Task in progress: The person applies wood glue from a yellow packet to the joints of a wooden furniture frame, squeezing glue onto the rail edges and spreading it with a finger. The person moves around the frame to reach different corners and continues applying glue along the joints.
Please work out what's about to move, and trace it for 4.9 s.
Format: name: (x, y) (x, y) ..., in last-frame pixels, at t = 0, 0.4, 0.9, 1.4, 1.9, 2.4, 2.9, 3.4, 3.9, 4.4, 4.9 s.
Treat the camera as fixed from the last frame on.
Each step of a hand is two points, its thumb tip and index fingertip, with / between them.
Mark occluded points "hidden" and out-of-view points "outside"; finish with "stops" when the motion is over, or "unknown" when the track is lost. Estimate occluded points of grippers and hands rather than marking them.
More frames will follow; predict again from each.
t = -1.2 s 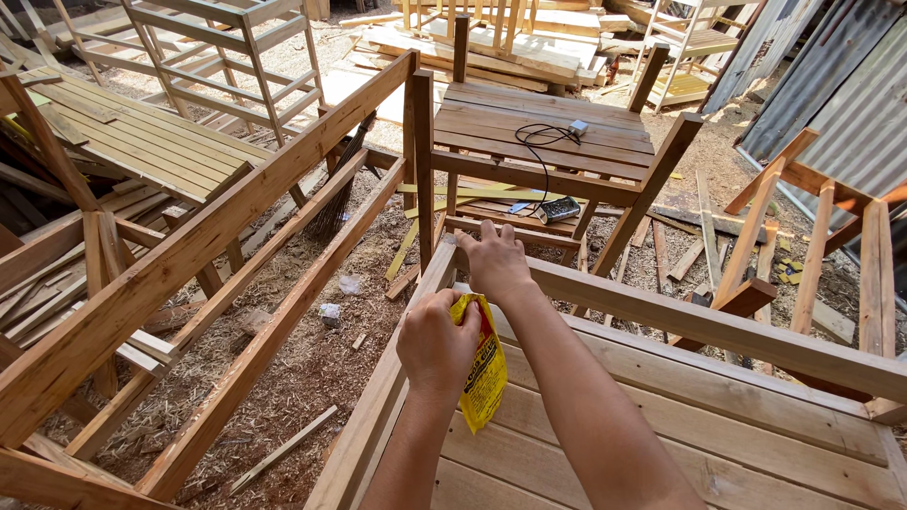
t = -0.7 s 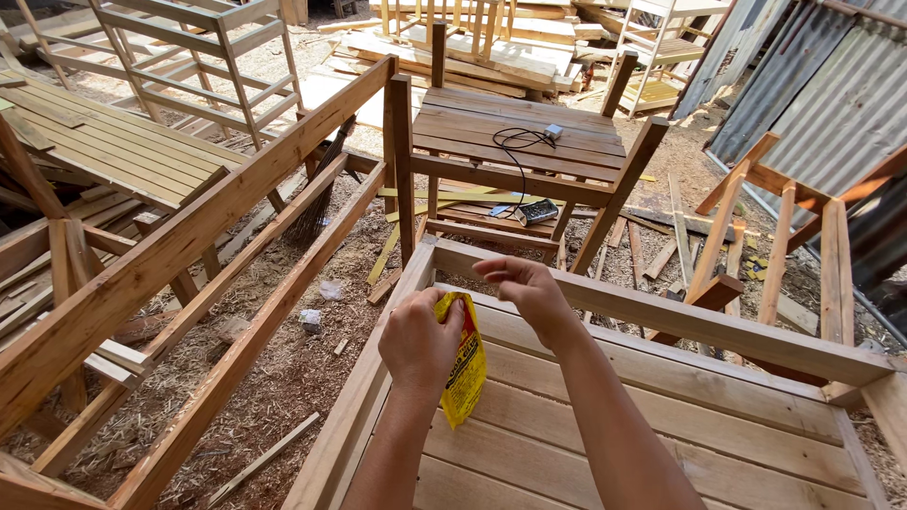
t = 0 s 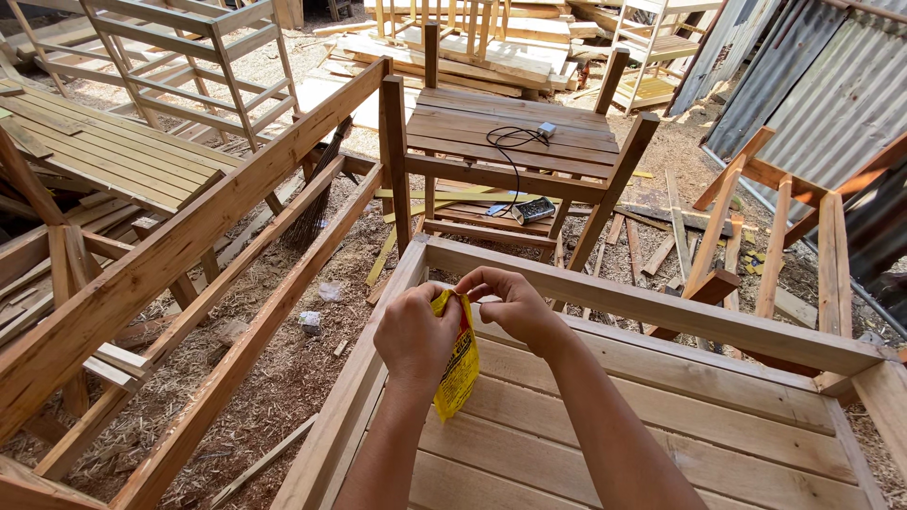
left hand: (455, 294)/(443, 299) (453, 293)/(445, 296) (457, 297)/(446, 299) (456, 294)/(446, 298) (445, 294)/(434, 296) (443, 297)/(434, 300) (437, 295)/(425, 298) stops
right hand: (487, 316)/(457, 297) (486, 319)/(454, 293) (462, 300)/(457, 291) (468, 305)/(456, 290) (462, 247)/(437, 233) (453, 256)/(428, 235) (453, 262)/(429, 236) (450, 253)/(428, 235) (452, 268)/(425, 234) (451, 267)/(421, 230) (449, 268)/(415, 241)

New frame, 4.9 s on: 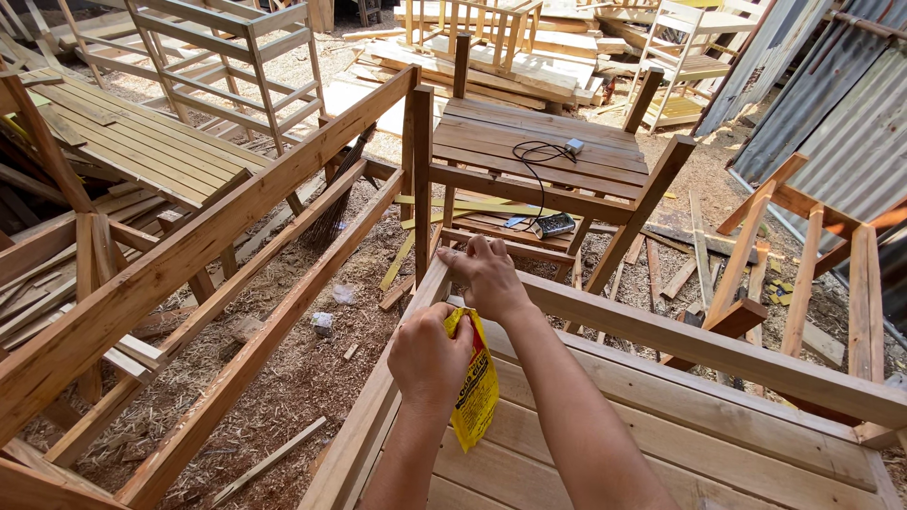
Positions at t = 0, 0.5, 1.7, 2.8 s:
yellow wood glue packet: (475, 382) (473, 384) (566, 506) outside
left hand: (463, 315)/(450, 321) (458, 320)/(445, 318) (555, 435)/(548, 424) outside
right hand: (475, 285)/(441, 256) (479, 280)/(453, 245) (572, 436)/(586, 381) outside

